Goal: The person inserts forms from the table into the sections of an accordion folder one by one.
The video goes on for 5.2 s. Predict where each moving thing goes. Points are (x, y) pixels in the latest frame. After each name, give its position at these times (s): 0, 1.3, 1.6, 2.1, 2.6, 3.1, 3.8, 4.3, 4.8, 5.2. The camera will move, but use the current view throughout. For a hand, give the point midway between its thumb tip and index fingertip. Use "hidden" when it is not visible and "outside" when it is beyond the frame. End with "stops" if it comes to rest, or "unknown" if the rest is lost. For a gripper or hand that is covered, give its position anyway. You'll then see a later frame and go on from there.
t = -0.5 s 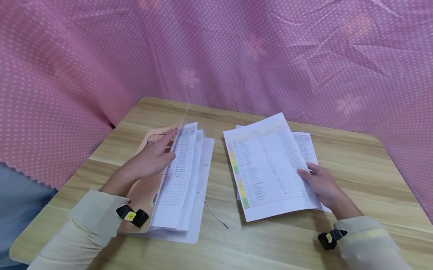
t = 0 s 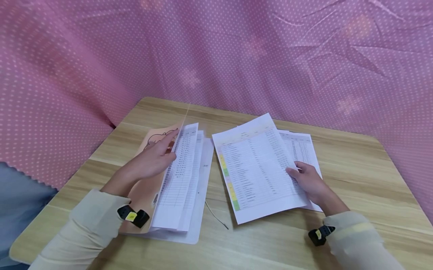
printed form with yellow and green margin: (258, 170) (245, 176) (246, 173) stops
right hand: (283, 166) (265, 167) stops

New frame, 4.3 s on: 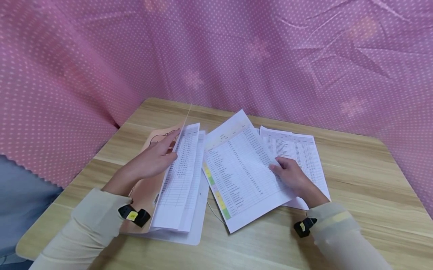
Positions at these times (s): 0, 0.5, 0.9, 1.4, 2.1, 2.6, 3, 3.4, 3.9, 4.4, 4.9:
printed form with yellow and green margin: (246, 172) (246, 171) (247, 172) (246, 172) (248, 174) (250, 171) (246, 171) (248, 168) (255, 164) (260, 163) (254, 166)
right hand: (265, 164) (265, 164) (267, 166) (265, 165) (268, 166) (271, 164) (265, 163) (267, 162) (278, 161) (282, 160) (274, 161)

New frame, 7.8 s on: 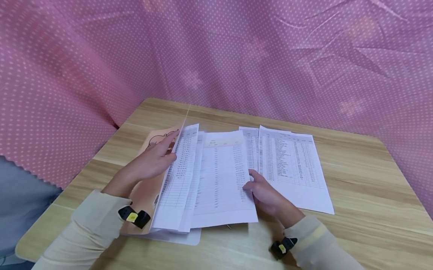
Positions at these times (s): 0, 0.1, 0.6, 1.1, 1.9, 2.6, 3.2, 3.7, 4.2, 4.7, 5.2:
printed form with yellow and green margin: (218, 178) (215, 178) (209, 180) (206, 179) (204, 179) (198, 179) (197, 174) (195, 175) hidden hidden hidden
right hand: (238, 179) (235, 179) (220, 182) (214, 180) (211, 179) (197, 178) (189, 176) (190, 176) (222, 171) (258, 168) (301, 166)

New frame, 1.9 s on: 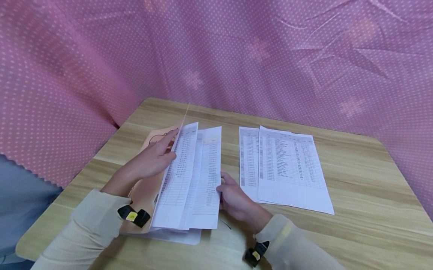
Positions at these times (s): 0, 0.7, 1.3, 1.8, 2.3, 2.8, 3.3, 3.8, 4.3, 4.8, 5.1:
printed form with yellow and green margin: (204, 178) (199, 179) (197, 174) (196, 174) hidden hidden hidden hidden hidden hidden hidden
right hand: (212, 179) (198, 177) (190, 176) (191, 176) (222, 171) (259, 168) (301, 166) (317, 171) (321, 180) stops

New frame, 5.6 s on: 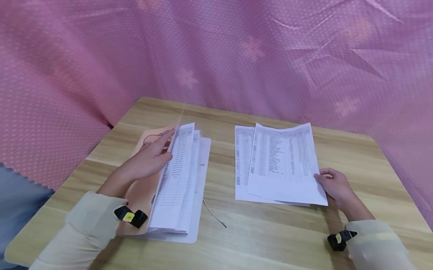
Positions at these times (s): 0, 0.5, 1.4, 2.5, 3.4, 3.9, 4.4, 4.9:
printed form with gray margin: (285, 164) (273, 155) (236, 166) (222, 175) (209, 169) (199, 170) (193, 175) (189, 176)
right hand: (310, 175) (300, 167) (268, 168) (253, 165) (237, 161) (228, 167) (214, 179) (204, 179)

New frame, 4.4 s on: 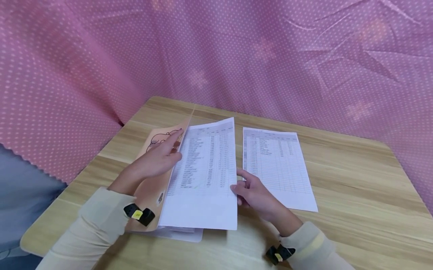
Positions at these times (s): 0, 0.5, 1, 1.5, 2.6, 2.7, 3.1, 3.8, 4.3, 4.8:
printed form with gray margin: (204, 175) (200, 176) (200, 172) (195, 174) (190, 174) (189, 174) (185, 174) stops
right hand: (225, 179) (216, 179) (218, 175) (209, 178) (197, 177) (195, 176) (188, 176) (184, 176) (186, 176) (223, 175)

